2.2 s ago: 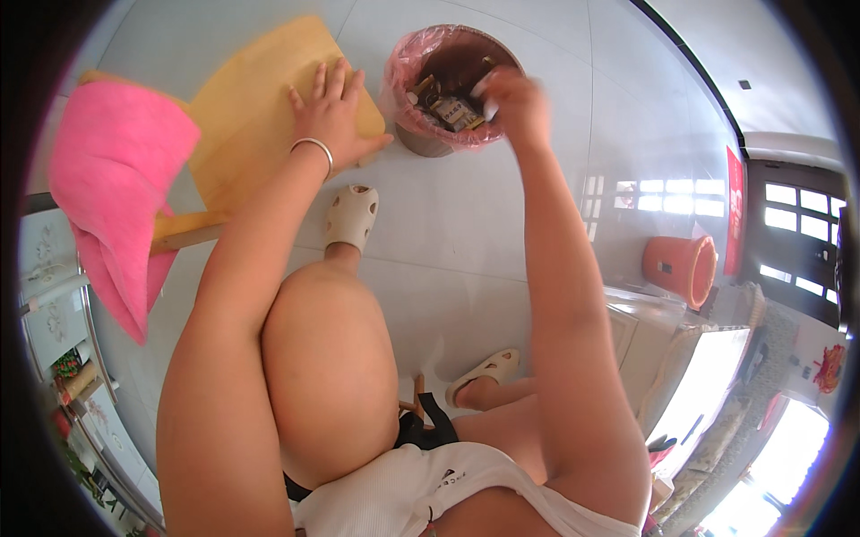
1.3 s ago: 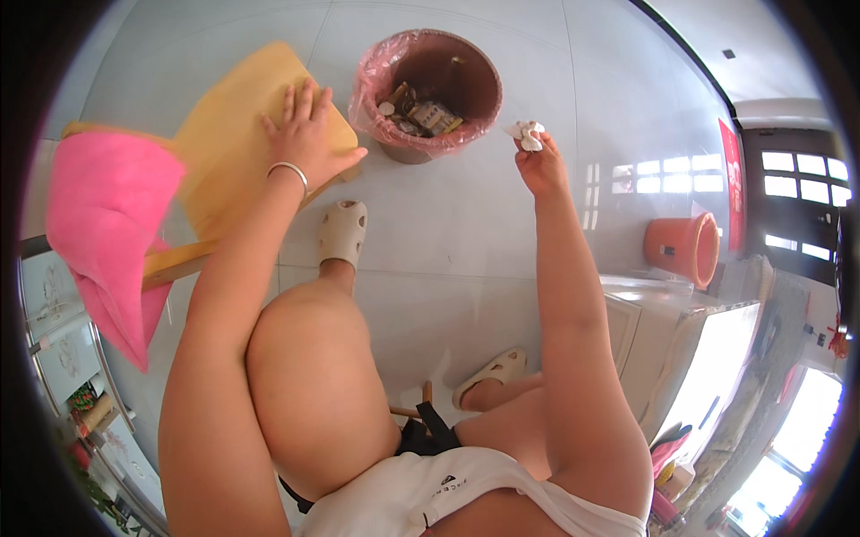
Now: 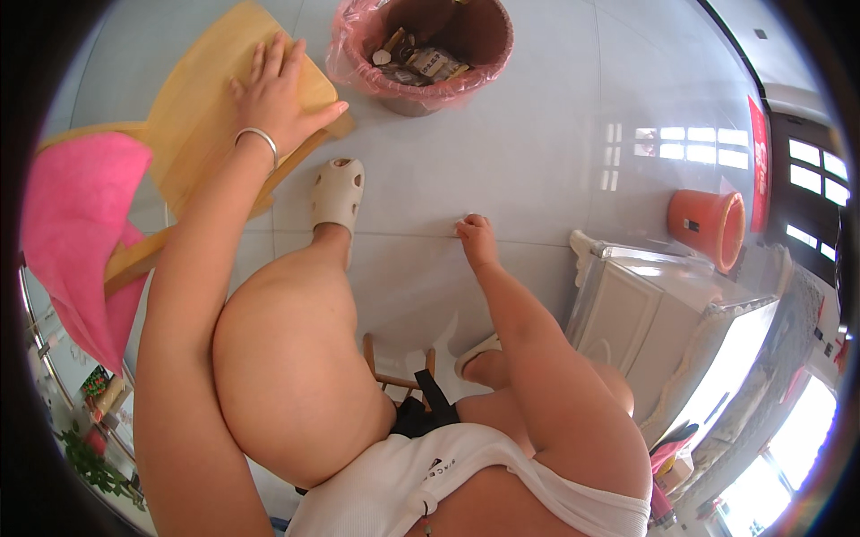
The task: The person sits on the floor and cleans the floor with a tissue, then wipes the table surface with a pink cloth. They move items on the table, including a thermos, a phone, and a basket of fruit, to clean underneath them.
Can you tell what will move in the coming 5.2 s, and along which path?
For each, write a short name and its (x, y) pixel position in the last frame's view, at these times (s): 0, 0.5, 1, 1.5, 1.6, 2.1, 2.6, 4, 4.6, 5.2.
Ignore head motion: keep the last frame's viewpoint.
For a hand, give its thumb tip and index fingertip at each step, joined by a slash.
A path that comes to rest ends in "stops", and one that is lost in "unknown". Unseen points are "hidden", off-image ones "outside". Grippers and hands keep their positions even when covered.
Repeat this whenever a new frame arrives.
crumpled white tissue: (464, 222) (443, 229) (507, 237) (443, 264) (466, 264) (471, 264) (476, 264) (565, 48) (537, 264) (537, 264)
brown trash bin with pink liner: (422, 46) (422, 46) (422, 46) (422, 46) (422, 46) (422, 46) (422, 46) (422, 46) (431, 42) (560, 253)
right hand: (459, 230)/(457, 224) (453, 229)/(452, 226) (505, 239)/(503, 237) (451, 277)/(448, 276) (471, 270)/(468, 268) (429, 292)/(426, 291) (478, 268)/(476, 267) (533, 42)/(539, 25) (482, 103)/(471, 96) (588, 312)/(582, 302)

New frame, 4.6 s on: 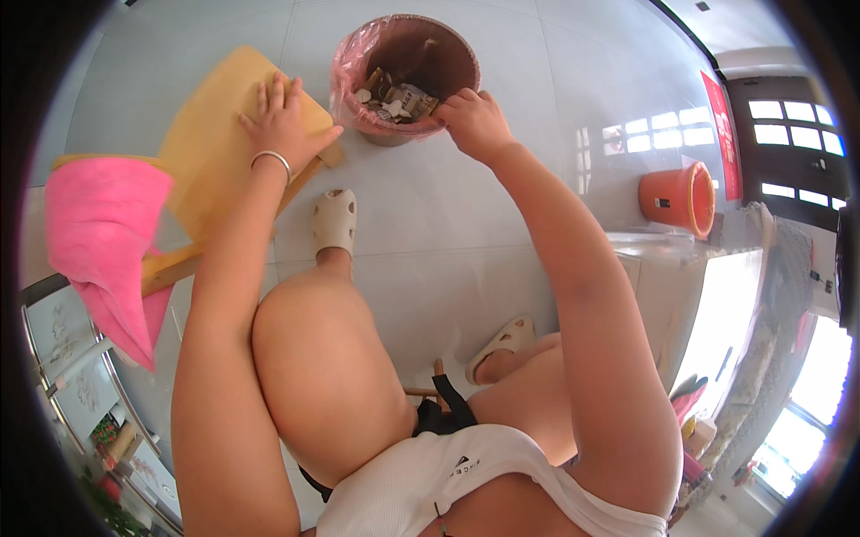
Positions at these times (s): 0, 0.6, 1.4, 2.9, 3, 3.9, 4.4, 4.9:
brown trash bin with pink liner: (404, 78) (541, 246) (548, 252) stops
small wooden chair: (215, 161) (208, 163) (225, 165) (214, 255) (219, 236) (268, 417) (467, 468) (512, 401)
bright pink towel: (107, 239) (107, 239) (107, 239) (106, 179) (109, 168) (122, 218) (287, 32) (343, 6)
right hand: (453, 125)/(443, 120) (577, 296)/(570, 288) (600, 427)/(623, 402) unknown

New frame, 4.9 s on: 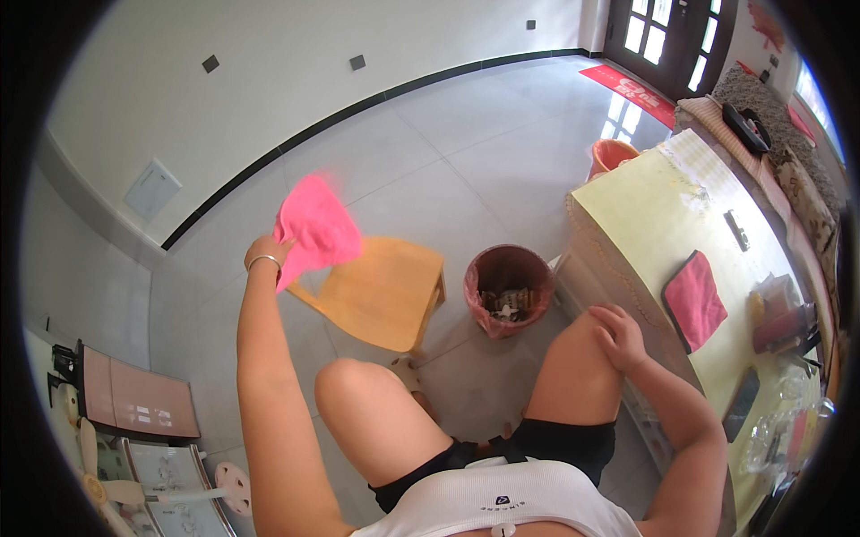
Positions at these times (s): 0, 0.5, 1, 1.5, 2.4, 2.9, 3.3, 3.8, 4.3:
small wooden chair: (374, 291) (365, 314) stops
bright pink towel: (316, 228) (300, 265) (264, 298) outside hidden (683, 532) (690, 510) outside (407, 470)
left hand: (293, 241)/(274, 250) (284, 273)/(272, 285) (185, 297)/(211, 265) unknown
right hand: (598, 330)/(594, 310) (586, 325)/(582, 305) (588, 323)/(584, 305) (587, 325)/(583, 306) (586, 327)/(583, 309) (587, 328)/(584, 309) (589, 325)/(584, 306) (585, 326)/(581, 307) (580, 326)/(576, 307)

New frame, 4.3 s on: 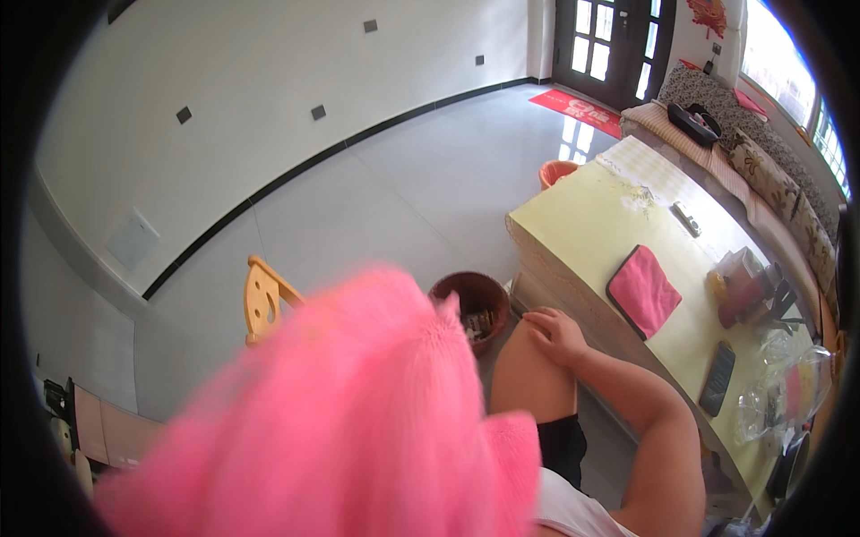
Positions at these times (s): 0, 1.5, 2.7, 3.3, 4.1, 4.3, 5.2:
bright pink towel: (349, 423) (272, 315) (291, 340) (287, 339) (296, 343) stops
pink cloth with dark edging: (644, 290) (644, 290) (644, 290) (658, 270) stops
left hand: outside (211, 286)/(204, 282) (260, 321)/(235, 305) (259, 321)/(234, 307) (264, 327)/(259, 335) (271, 329)/(258, 334) (273, 329)/(253, 329)

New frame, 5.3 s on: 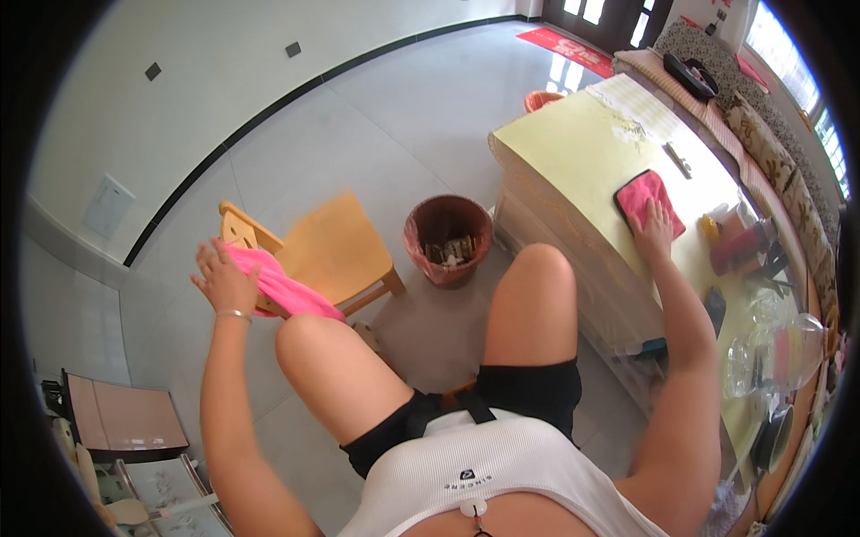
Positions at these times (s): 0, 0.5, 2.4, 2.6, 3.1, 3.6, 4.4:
small wooden chair: (325, 256) (325, 256) (325, 256) (325, 256) (325, 256) (317, 246) (294, 216)
bright pink towel: (279, 286) (272, 278) (272, 278) (272, 278) (272, 278) (279, 309) (246, 302)
pink cloth with dark edging: (648, 201) (641, 237) (655, 283) (649, 277) (570, 203) (568, 167) (577, 166)
left hand: (256, 267)/(224, 250) (347, 373)/(356, 330) (367, 423)/(378, 406) (375, 422)/(365, 399) (297, 333)/(275, 300) (253, 293)/(250, 300) (214, 291)/(218, 285)
right hand: (630, 219)/(649, 199) (634, 288)/(642, 231) (635, 324)/(651, 264) (621, 312)/(652, 264) (547, 221)/(570, 195) (540, 162)/(568, 161) (549, 164)/(572, 158)

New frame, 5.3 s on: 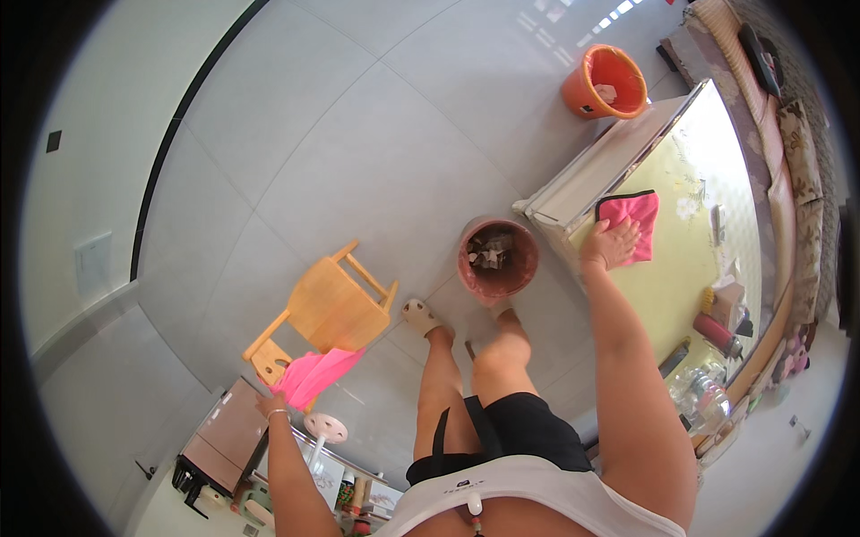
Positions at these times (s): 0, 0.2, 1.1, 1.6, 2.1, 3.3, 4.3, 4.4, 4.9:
pink cloth with dark edging: (628, 224) (626, 223) (618, 224) (612, 227) (616, 229) (664, 176) (685, 153) (684, 152) (702, 148)
left hand: (278, 394)/(256, 391) (307, 409)/(283, 395) (360, 411)/(354, 401) (372, 390)/(364, 368) (312, 338)/(308, 327) (308, 91)/(298, 99) outside outside outside
right hand: (605, 220)/(629, 217) (604, 221)/(629, 217) (587, 227)/(617, 220) (577, 232)/(609, 223) (580, 232)/(612, 224) (638, 169)/(665, 174) (670, 144)/(686, 153) (668, 140)/(684, 152) (692, 134)/(705, 147)

